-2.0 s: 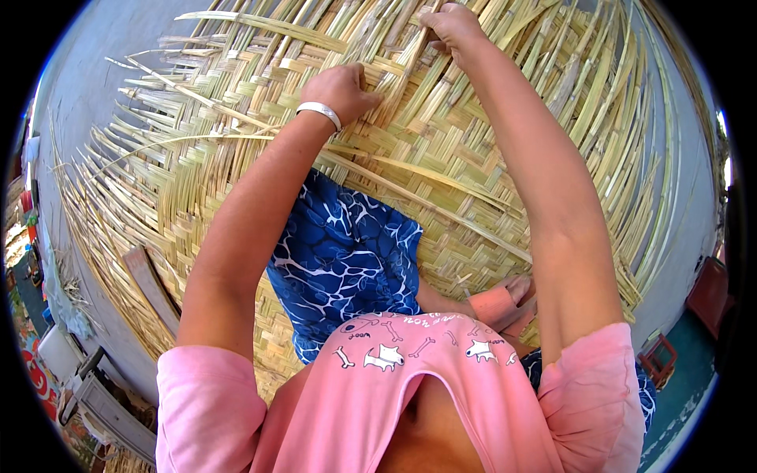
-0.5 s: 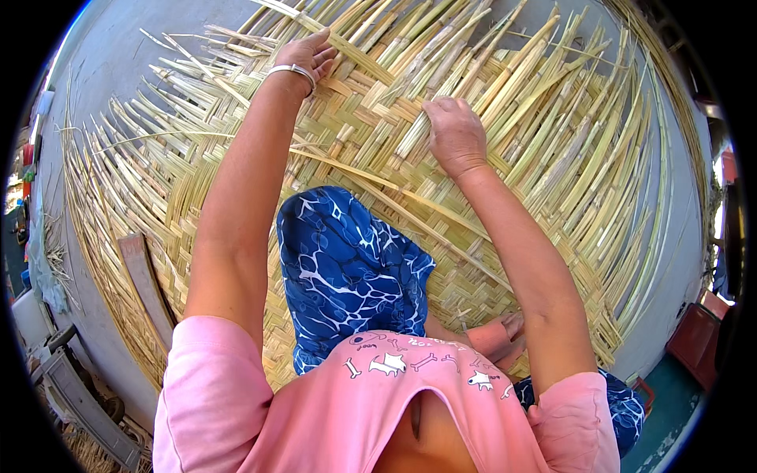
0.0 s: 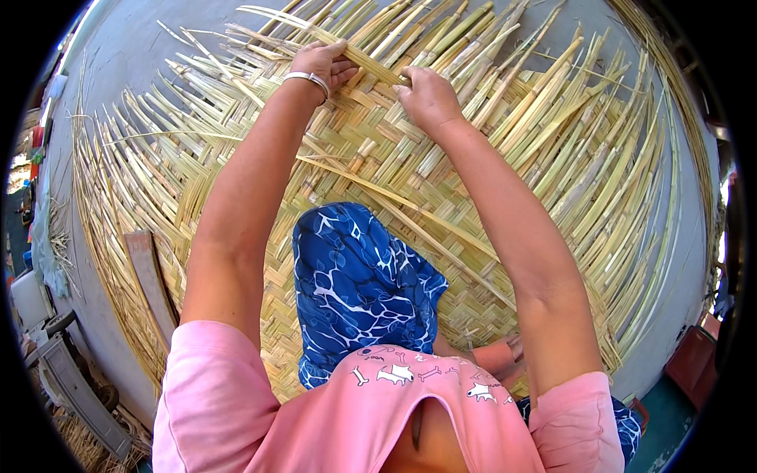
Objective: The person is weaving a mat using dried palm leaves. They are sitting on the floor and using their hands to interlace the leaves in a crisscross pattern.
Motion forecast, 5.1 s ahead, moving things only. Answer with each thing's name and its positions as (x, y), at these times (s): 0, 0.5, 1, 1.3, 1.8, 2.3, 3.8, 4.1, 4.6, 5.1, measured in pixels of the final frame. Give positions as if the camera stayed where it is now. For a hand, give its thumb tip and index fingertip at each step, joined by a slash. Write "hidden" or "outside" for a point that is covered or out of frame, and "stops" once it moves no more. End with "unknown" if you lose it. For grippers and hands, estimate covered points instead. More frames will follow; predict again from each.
broad yellow-green palm strip: (331, 41) (398, 26) (444, 36) (401, 25) (314, 23) (289, 34) (349, 15) (351, 13) (347, 19) (352, 21)
left hand: (343, 40)/(343, 43) (387, 44)/(382, 42) (405, 67)/(387, 60) (400, 62)/(395, 59) (361, 47)/(363, 42) (343, 56)/(346, 52) (351, 52)/(339, 48) (353, 43)/(346, 44) (348, 43)/(336, 43) (356, 47)/(341, 43)
right hand: (399, 85)/(404, 77) (400, 81)/(405, 87) (408, 82)/(413, 88) (400, 87)/(403, 81) (403, 85)/(403, 78) (405, 106)/(401, 103) (356, 53)/(360, 60) stops

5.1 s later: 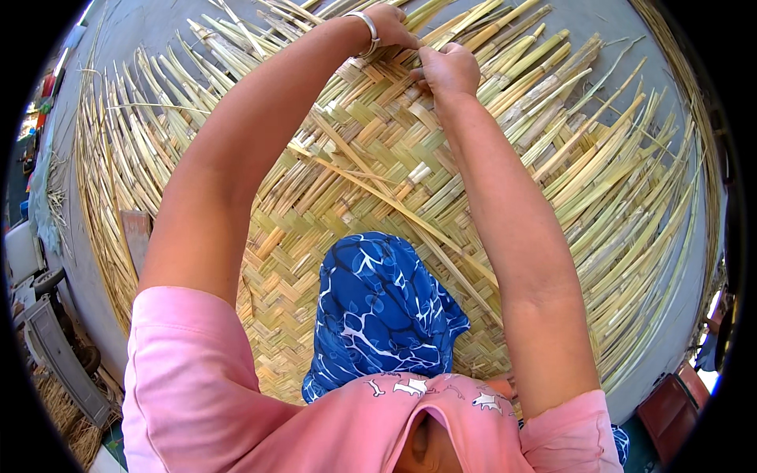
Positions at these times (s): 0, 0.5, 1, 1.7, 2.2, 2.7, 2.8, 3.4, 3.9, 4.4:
broad yellow-green palm strip: (422, 14) hidden hidden (337, 11) stops
left hand: (415, 44)/(397, 33) (417, 38)/(414, 37) (395, 22)/(396, 15) (376, 56)/(355, 27) (407, 99)/(400, 77) (389, 88)/(385, 76) (389, 88)/(383, 79) unknown
right hand: (423, 52)/(425, 60) (419, 52)/(421, 55) (418, 54)/(414, 49) (421, 67)/(411, 62) (466, 46)/(469, 47) (438, 48)/(438, 53) (435, 49)/(436, 53) (429, 44)/(432, 50) (416, 45)/(422, 51) (417, 46)/(425, 50)

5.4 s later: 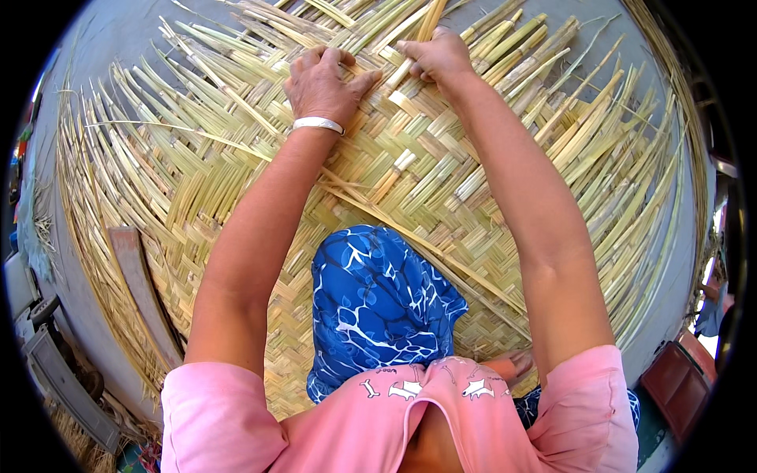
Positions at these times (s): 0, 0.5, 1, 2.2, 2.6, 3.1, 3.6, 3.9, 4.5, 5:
long thin loose palm strip: (352, 201) (352, 201) (352, 201) (352, 201) (352, 201) (442, 214) (502, 231) (483, 262) (383, 327) (335, 342)
pale cream palm strip: (422, 38) (437, 18) (440, 31) hidden hidden hidden hidden hidden hidden hidden
left hand: (374, 76)/(347, 63) (374, 76)/(346, 64) (378, 76)/(347, 64) (364, 64)/(349, 33) (335, 184)/(337, 161) (377, 171)/(376, 159) (437, 215)/(446, 195) (458, 261)/(446, 235) (441, 342)/(406, 324) (420, 356)/(378, 334)
right hand: (403, 44)/(414, 44) (416, 24)/(426, 26) (432, 40)/(437, 39) (400, 88)/(393, 77) (478, 272)/(483, 247) (513, 294)/(514, 288) (567, 297)/(568, 282) (562, 324)/(561, 310) (562, 365)/(558, 362) (627, 372)/(627, 368)

